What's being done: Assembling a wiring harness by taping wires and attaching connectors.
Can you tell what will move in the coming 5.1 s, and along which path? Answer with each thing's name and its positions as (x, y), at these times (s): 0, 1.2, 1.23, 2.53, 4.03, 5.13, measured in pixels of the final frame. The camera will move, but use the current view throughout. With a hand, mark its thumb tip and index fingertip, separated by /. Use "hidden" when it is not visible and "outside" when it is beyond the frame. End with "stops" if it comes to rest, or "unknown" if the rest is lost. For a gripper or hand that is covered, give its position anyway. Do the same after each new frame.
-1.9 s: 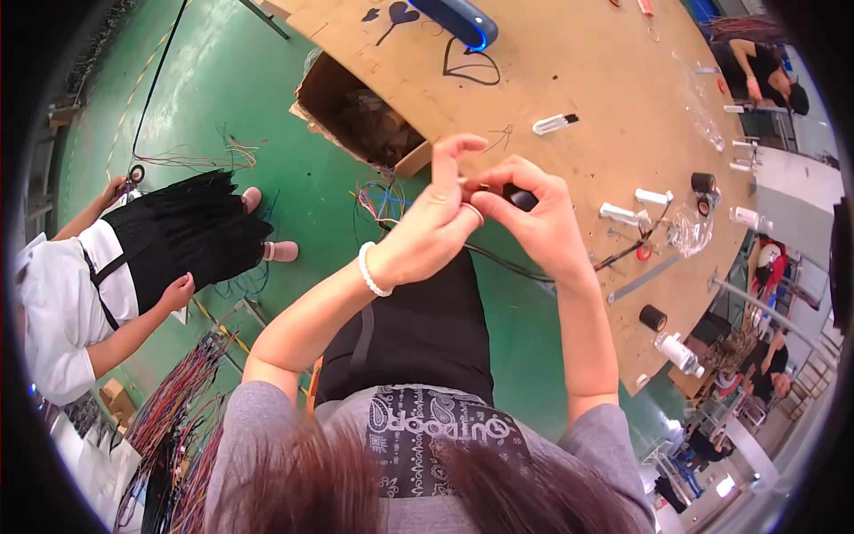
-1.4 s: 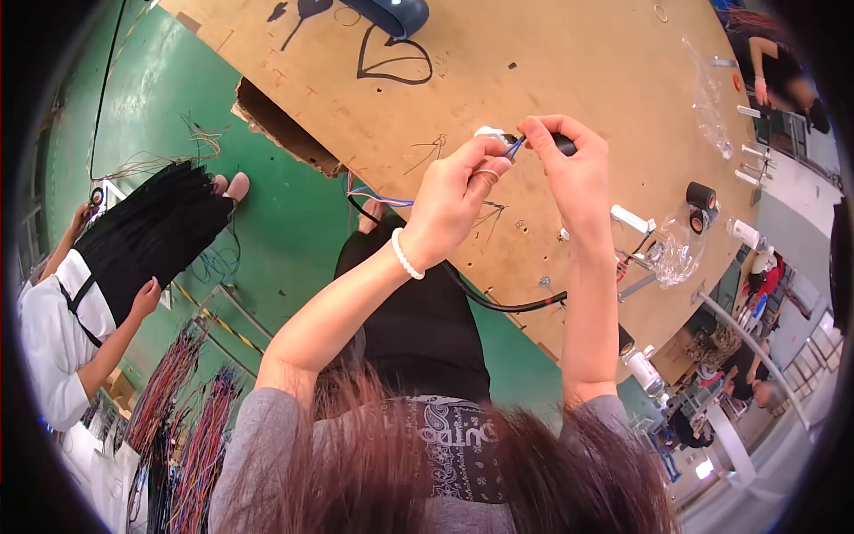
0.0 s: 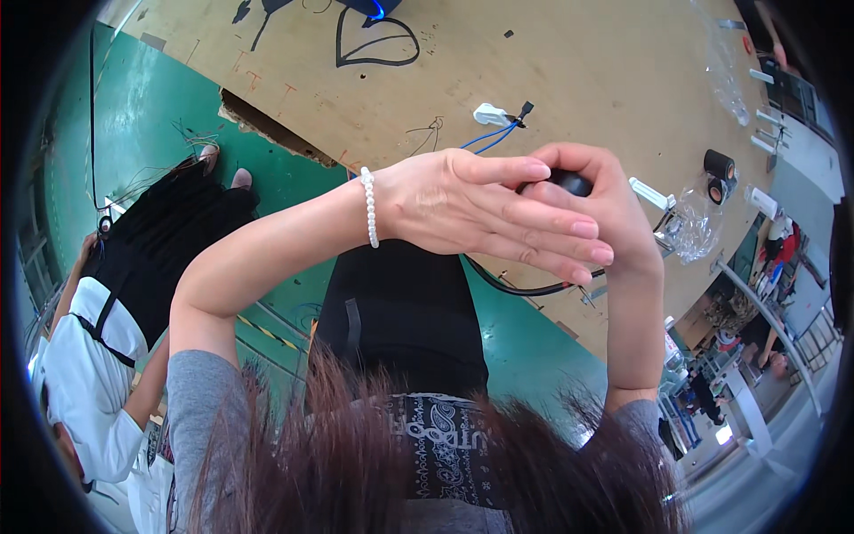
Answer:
black electrical tape roll: (566, 184) (562, 140) (565, 144) (522, 208) (516, 172) (466, 129)
wiring harness with colored wires: (460, 240) (423, 184) (423, 184) (468, 177) (477, 162) (451, 197)
left hand: (516, 207)/(588, 270) (512, 142)/(495, 141) (509, 144)/(492, 143) (482, 186)/(499, 175) (477, 164)/(472, 160) (448, 205)/(446, 206)
right hand: (526, 178)/(515, 180) (526, 121)/(529, 112) (531, 130)/(537, 115) (507, 244)/(546, 189) (524, 191)/(498, 148) (471, 145)/(491, 132)

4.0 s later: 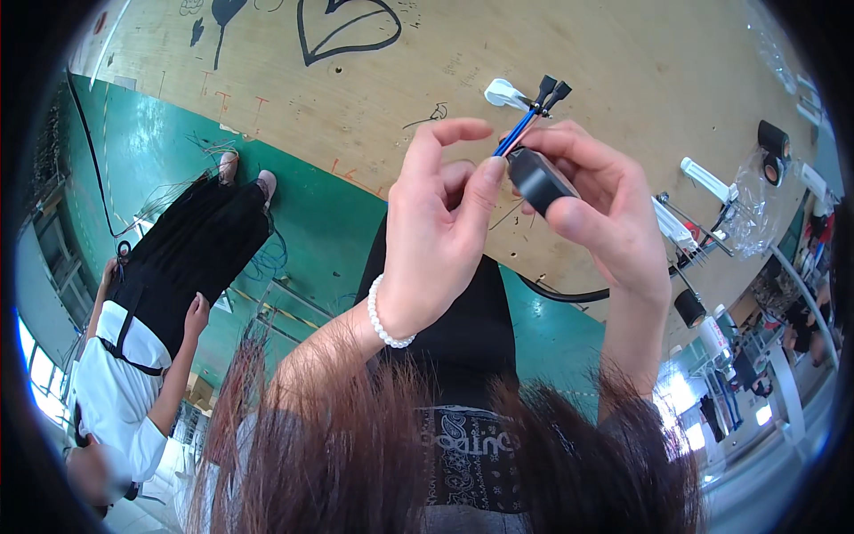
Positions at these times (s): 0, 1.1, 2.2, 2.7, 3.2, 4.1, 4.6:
black electrical tape roll: (540, 182) (468, 121) (485, 194) (467, 162) (447, 178) (457, 212) (442, 208)
wiring harness with colored wires: (487, 167) (460, 213) (451, 222) (434, 274) (443, 275) (426, 265) (414, 304)
left hand: (489, 167)/(483, 161) (459, 221)/(457, 222) (455, 234)/(446, 236) (429, 286)/(430, 289) (442, 287)/(433, 290) (421, 273)/(417, 278) (409, 308)/(412, 315)
right hand: (550, 217)/(515, 144) (476, 144)/(505, 121) (535, 188)/(490, 152) (493, 152)/(467, 117) (506, 161)/(479, 151) (471, 218)/(451, 192) (470, 200)/(456, 187)

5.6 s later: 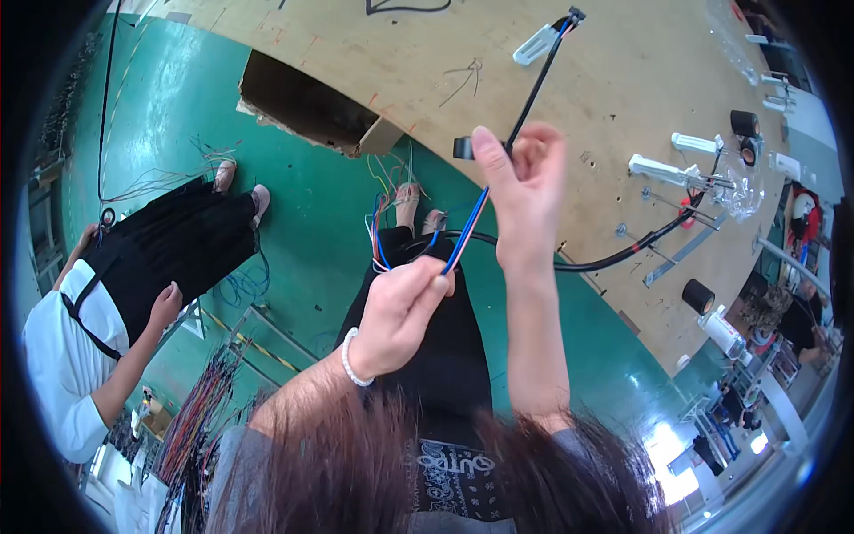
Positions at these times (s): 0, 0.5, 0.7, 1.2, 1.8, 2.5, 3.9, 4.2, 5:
black electrical tape roll: (467, 148) (449, 156) (458, 166) (449, 186) (436, 185) (446, 192) (444, 282) (409, 236) (412, 309)
wiring harness with colored wires: (446, 271) (446, 280) (433, 272) (430, 276) (406, 319) (393, 330) (388, 331) (391, 332) (377, 339)
left hand: (446, 276)/(443, 279) (442, 290)/(441, 288) (433, 280)/(435, 286) (428, 288)/(423, 286) (399, 320)/(402, 320) (386, 338)/(384, 349) (381, 343)/(376, 343) (384, 344)/(377, 342) (378, 348)/(373, 354)
right hand: (487, 132)/(512, 128) (458, 154)/(488, 139) (480, 146)/(468, 136) (479, 159)/(483, 153) (455, 176)/(470, 164) (411, 182)/(458, 164) (456, 288)/(435, 264) (442, 226)/(435, 209) (417, 318)/(408, 290)

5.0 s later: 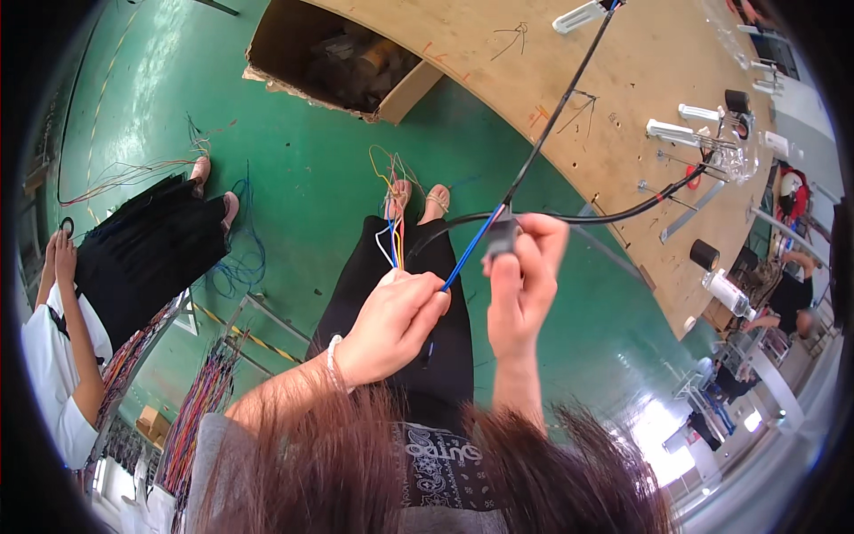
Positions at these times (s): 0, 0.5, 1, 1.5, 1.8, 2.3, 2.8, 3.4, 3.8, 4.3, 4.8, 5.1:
black electrical tape roll: (502, 240) (499, 255) (486, 257) (474, 264) (437, 243) (436, 261) (430, 280) (418, 295) (417, 270) (435, 331) (412, 272) (425, 306)
wiring harness with colored wires: (443, 287) (434, 293) (434, 295) (434, 297) (438, 300) (446, 312) (435, 305) (423, 304) (428, 296) (436, 306) (430, 301) (441, 310)
left hand: (446, 296)/(438, 305) (435, 304)/(420, 312) (436, 310)/(421, 315) (436, 315)/(421, 317) (440, 314)/(421, 318) (453, 317)/(431, 318) (453, 320)/(437, 312) (429, 318)/(418, 310) (418, 306)/(420, 307) (425, 311)/(418, 313) (419, 312)/(427, 316) (435, 319)/(424, 321)
right hand: (514, 245)/(491, 224) (484, 254)/(478, 242) (478, 268)/(477, 245) (481, 269)/(460, 250) (455, 237)/(480, 222) (447, 269)/(461, 251) (433, 301)/(449, 284) (430, 312)/(438, 285) (428, 255)/(425, 235) (414, 342)/(434, 316) (452, 275)/(417, 269) (457, 330)/(445, 293)

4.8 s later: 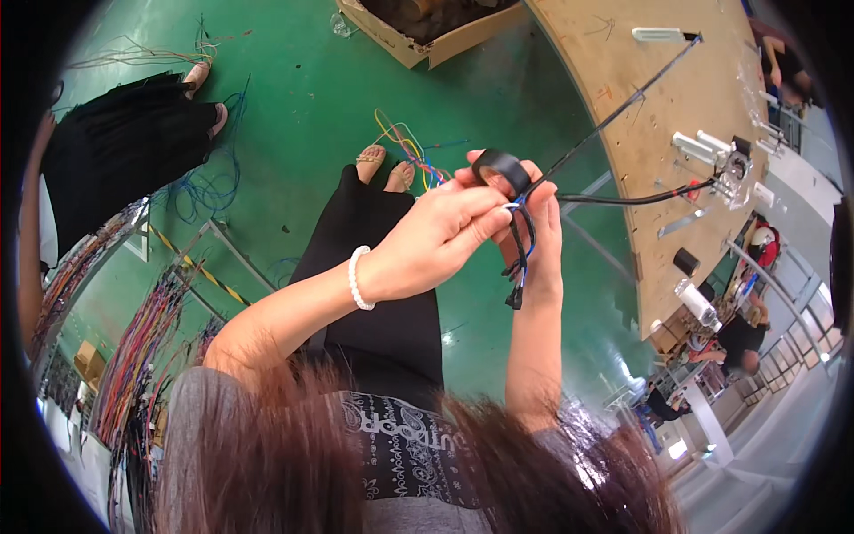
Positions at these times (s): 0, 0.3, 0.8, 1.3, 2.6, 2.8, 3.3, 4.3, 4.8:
black electrical tape roll: (500, 174) (528, 202) (509, 178) (498, 168) (498, 176) (511, 202) (489, 179) (541, 255) (550, 248)
wiring harness with colored wires: (514, 207) (513, 223) (519, 218) (503, 210) (516, 201) (513, 196) (515, 204) (527, 230) (529, 224)
left hand: (503, 216)/(501, 226) (501, 233)/(494, 232) (513, 190)/(506, 245) (496, 221)/(508, 221) (508, 199)/(502, 235) (506, 207)/(489, 222) (514, 224)/(497, 230) (505, 239)/(511, 228) (503, 240)/(508, 225)
right hand: (552, 181)/(499, 175) (571, 226)/(542, 197) (526, 248)/(545, 215) (579, 139)/(557, 142) (544, 203)/(515, 159) (512, 210)/(508, 198) (526, 220)/(544, 198) (561, 254)/(545, 256) (561, 260)/(556, 257)

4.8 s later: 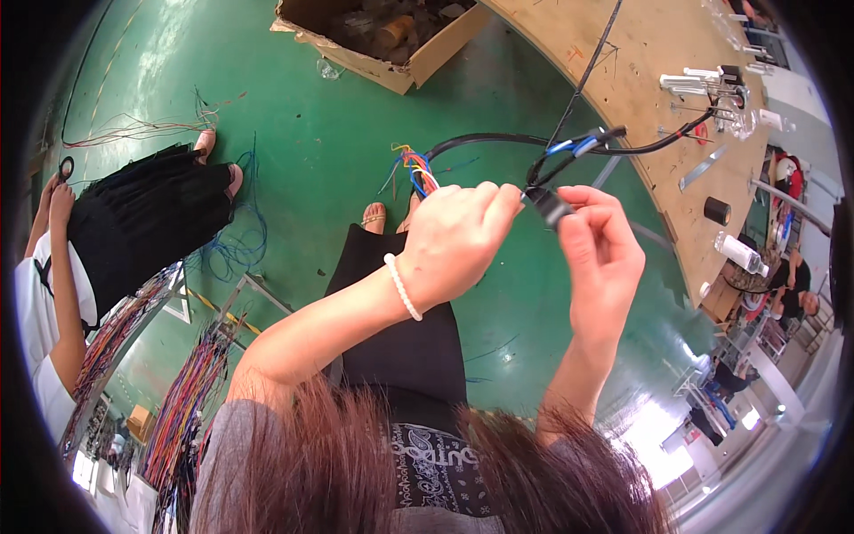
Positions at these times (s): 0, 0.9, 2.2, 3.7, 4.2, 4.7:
black electrical tape roll: (547, 207) (494, 158) (491, 167) (471, 144) (495, 169) (520, 246)
wiring harness with colored wires: (524, 192) (519, 182) (512, 187) (500, 183) (516, 182) (525, 198)
left hand: (503, 216)/(503, 198) (502, 176)/(511, 214) (526, 193)/(518, 221) (500, 181)/(515, 215) (501, 170)/(510, 234) (499, 214)/(510, 175)
right hand: (560, 215)/(557, 215) (553, 220)/(537, 193) (516, 186)/(509, 159) (525, 166)/(517, 144) (516, 193)/(500, 149) (511, 266)/(525, 252)

